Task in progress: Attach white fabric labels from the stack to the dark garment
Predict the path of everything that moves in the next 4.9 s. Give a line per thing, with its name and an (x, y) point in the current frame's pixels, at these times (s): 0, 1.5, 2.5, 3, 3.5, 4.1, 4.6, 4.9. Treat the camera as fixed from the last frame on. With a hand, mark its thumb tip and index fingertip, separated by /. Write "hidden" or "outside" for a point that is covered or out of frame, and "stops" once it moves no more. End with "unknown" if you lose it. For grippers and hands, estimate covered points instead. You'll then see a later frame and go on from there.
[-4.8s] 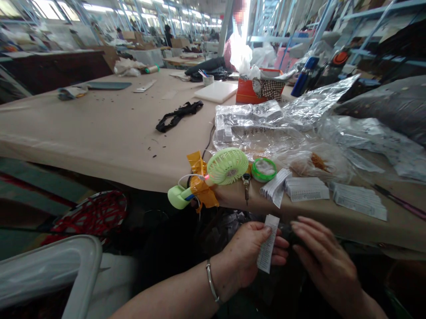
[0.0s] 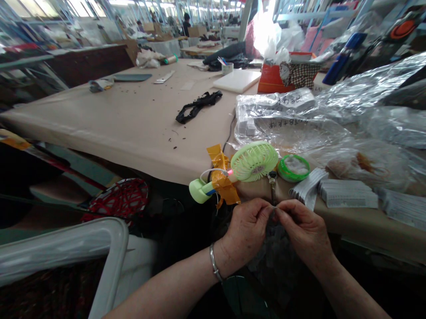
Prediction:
white fabric label set: hidden (302, 235) (308, 254) (296, 256) (298, 257) (290, 252) (297, 270) (295, 271)
left hand: (270, 208)/(275, 217) (310, 224)/(312, 230) (319, 238)/(316, 243) (301, 235)/(305, 244) (302, 237)/(314, 250) (308, 238)/(303, 243) (313, 253)/(316, 271) (314, 258)/(313, 275)
right hand: (277, 211)/(276, 215) (322, 250)/(316, 237) (318, 273)/(306, 271) (397, 238)/(396, 219) (378, 253)/(374, 245) (298, 264)/(285, 262) (307, 265)/(289, 238) (302, 259)/(290, 247)

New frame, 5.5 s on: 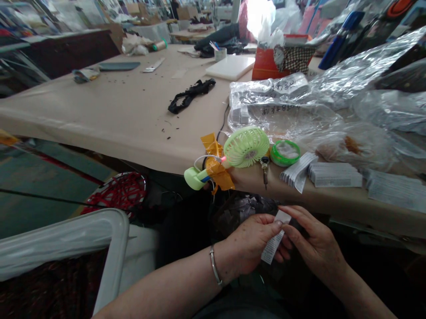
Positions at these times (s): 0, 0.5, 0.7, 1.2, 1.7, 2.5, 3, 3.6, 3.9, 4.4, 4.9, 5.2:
white fabric label set: (275, 237) (272, 235) (271, 234) (267, 230) (263, 202) (265, 193) (262, 203) hidden hidden hidden hidden hidden
white fabric label set: hidden hidden hidden hidden hidden hidden hidden (301, 184) (292, 212) (285, 224) (290, 225) (291, 227)
left hand: (290, 224)/(290, 235) (284, 220)/(286, 231) (285, 220)/(286, 231) (278, 212)/(281, 224) (266, 205)/(270, 211) (261, 191)/(265, 199) (259, 196)/(264, 205) (285, 206)/(289, 216) (302, 200)/(302, 206) (293, 211)/(298, 213) (301, 209)/(299, 213) (302, 212)/(300, 216)
right hand: (285, 226)/(279, 210) (284, 222)/(278, 205) (281, 221)/(275, 205) (279, 212)/(277, 211) (270, 201)/(268, 205) (269, 193)/(267, 195) (283, 205)/(281, 204) (308, 203)/(303, 198) (307, 226)/(299, 219) (330, 199)/(326, 195) (298, 238)/(289, 239) (302, 243)/(291, 243)

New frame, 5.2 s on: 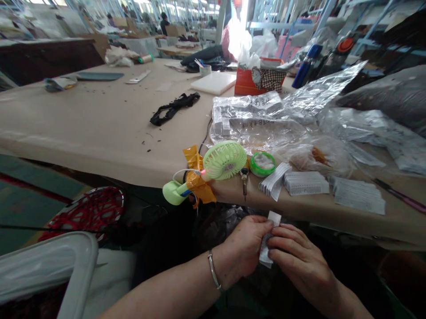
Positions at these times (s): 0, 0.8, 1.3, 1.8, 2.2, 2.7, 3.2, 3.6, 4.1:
white fabric label set: (270, 239) (265, 244) (260, 241) (259, 242) (264, 260) (257, 255) (252, 255) (251, 245) (244, 210)
left hand: (279, 224)/(277, 228) (270, 228)/(276, 234) (273, 226)/(269, 229) (271, 224)/(269, 231) (278, 240)/(279, 257) (271, 240)/(271, 253) (267, 236)/(268, 248) (262, 233)/(263, 245) (242, 212)/(248, 217)
right hand: (279, 255)/(269, 256) (354, 222)/(347, 210) (265, 246)/(254, 248) (267, 254)/(257, 248) (276, 251)/(261, 231) (269, 242)/(261, 222) (267, 239)/(262, 220) (256, 227)/(259, 231) (247, 210)/(249, 215)

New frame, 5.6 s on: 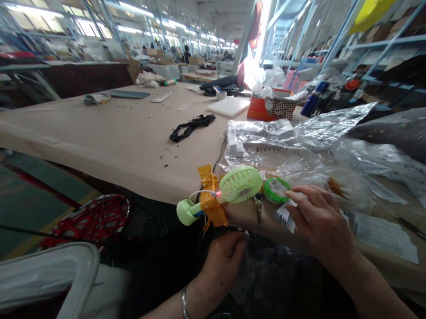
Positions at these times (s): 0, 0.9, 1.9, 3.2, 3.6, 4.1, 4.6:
white fabric label set: hidden (295, 233) (295, 273) (291, 285) (288, 283) (287, 284) (289, 299)
left hand: (245, 243)/(252, 243) (284, 249)/(290, 260) (308, 259)/(309, 262) (296, 263)/(304, 275) (302, 261)/(299, 266) (300, 265)/(300, 269) (304, 277)/(305, 294)
right hand: (288, 208)/(284, 197) (303, 253)/(295, 250) (309, 284)/(301, 285) (369, 277)/(369, 272) (296, 287)/(286, 288) (294, 290)/(284, 292) (298, 285)/(288, 258)

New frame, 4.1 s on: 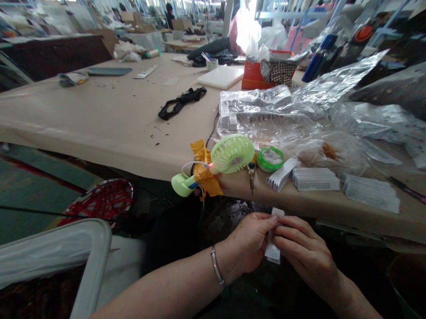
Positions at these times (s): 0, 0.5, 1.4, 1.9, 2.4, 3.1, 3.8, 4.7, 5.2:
white fabric label set: (274, 237) (275, 247) (264, 240) (256, 234) (253, 201) (252, 198) hidden hidden hidden
left hand: (287, 220)/(287, 224) (289, 229)/(290, 243) (278, 227)/(280, 237) (268, 219)/(270, 232) (251, 204)/(256, 207) (249, 196)/(253, 205) (243, 208)/(250, 209) (284, 209)/(286, 214) (282, 211)/(291, 219)
right hand: (281, 241)/(271, 242) (285, 238)/(277, 217) (275, 230)/(269, 213) (266, 214)/(267, 219) (256, 202)/(254, 204) (256, 197)/(254, 199) (282, 199)/(280, 185) (310, 204)/(310, 188) (316, 205)/(313, 203)

